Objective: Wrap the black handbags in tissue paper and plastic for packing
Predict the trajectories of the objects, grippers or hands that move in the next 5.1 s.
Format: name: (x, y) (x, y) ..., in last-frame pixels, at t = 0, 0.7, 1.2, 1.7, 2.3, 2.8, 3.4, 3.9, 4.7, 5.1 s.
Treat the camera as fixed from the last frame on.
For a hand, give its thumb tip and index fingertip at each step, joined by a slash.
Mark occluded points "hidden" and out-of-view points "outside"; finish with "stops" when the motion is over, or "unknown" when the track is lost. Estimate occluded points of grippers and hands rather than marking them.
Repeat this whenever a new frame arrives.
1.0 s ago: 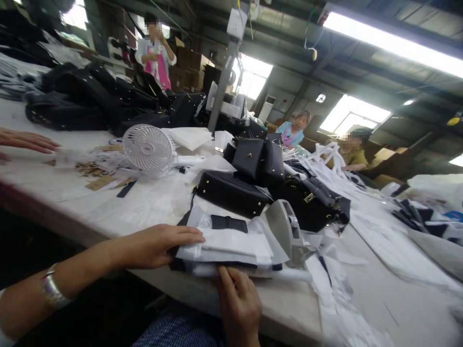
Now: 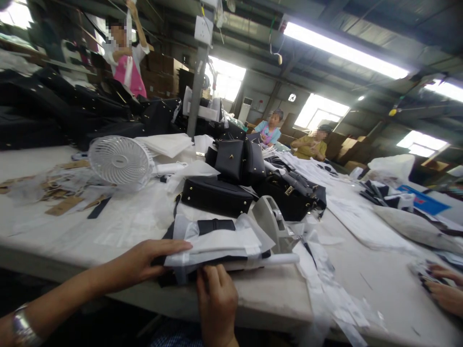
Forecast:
black handbag wrapped in tissue paper: (216, 248) (214, 245) (215, 247) (214, 246) (212, 245) (213, 249) (215, 247) (218, 251) (215, 242) (213, 236)
left hand: (170, 266)/(190, 247) (173, 264)/(190, 247) (175, 263)/(190, 244) (174, 263)/(189, 244) (172, 264)/(187, 246) (169, 260)/(186, 247) (169, 268)/(187, 248) (167, 266)/(184, 248) (163, 273)/(189, 252) (156, 276)/(191, 253)
right hand: (206, 270)/(201, 274) (200, 269)/(192, 268) (199, 270)/(190, 269) (197, 275)/(191, 273) (182, 289)/(181, 280) (298, 258)/(297, 249) (276, 261)/(276, 260) (262, 264)/(265, 242) (206, 277)/(202, 254) (193, 236)/(195, 233)

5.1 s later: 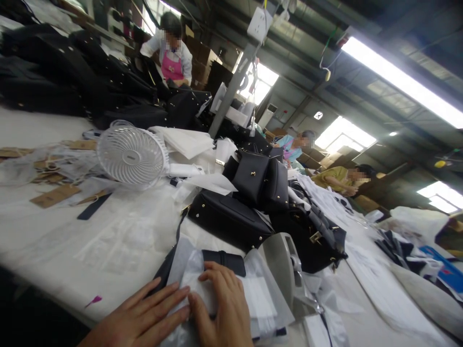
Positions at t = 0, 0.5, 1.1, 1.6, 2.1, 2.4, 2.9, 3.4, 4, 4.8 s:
black handbag wrapped in tissue paper: (221, 292) (216, 293) (219, 300) (226, 306) (224, 300) (222, 298) (222, 301) (228, 303) (227, 299) (225, 306)
left hand: (136, 332)/(188, 313) (150, 335)/(186, 301) (157, 333)/(187, 308) (163, 337)/(189, 304) (149, 299)/(183, 307) (151, 309)/(181, 289) (171, 294)/(181, 298) (190, 297)/(200, 282) (177, 317)/(190, 302) outside/(182, 345)
right hand: (196, 291)/(200, 282) (218, 292)/(200, 271) outside/(200, 331) outside/(191, 341) outside/(191, 328) outside/(182, 324) outside/(176, 322) outside/(176, 323) (173, 341)/(174, 325) outside

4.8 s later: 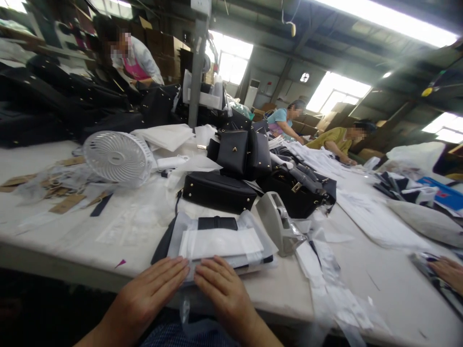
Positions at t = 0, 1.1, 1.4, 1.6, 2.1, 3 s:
translucent plastic wrapping strip: (187, 313) (176, 336) (177, 323) (176, 319) (174, 311) (222, 258)
left hand: (169, 284)/(189, 272) (164, 283)/(189, 272) (166, 282)/(190, 269) (166, 282)/(190, 270) (179, 249)/(194, 240) (181, 235)/(199, 225)
right hand: (208, 292)/(197, 283) outside outside (183, 330)/(181, 329) (176, 313)/(174, 313) (209, 245)/(207, 249)

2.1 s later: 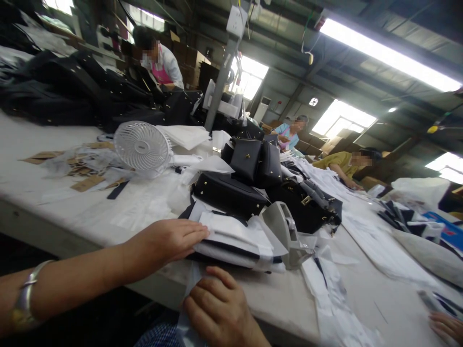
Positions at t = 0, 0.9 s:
translucent plastic wrapping strip: (190, 299) (245, 252)
left hand: (195, 240)/(209, 234) (195, 228)/(214, 220)
right hand: (190, 302)/(187, 304) (230, 238)/(228, 242)

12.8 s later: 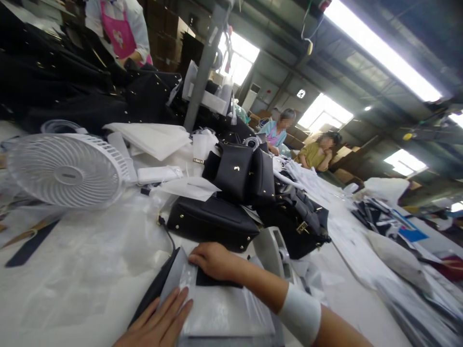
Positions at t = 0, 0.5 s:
black handbag wrapped in tissue paper: (217, 304) (222, 321)
left hand: (169, 339)/(193, 307) outside/(197, 315)
right hand: (189, 261)/(187, 264) (266, 330)/(262, 294)

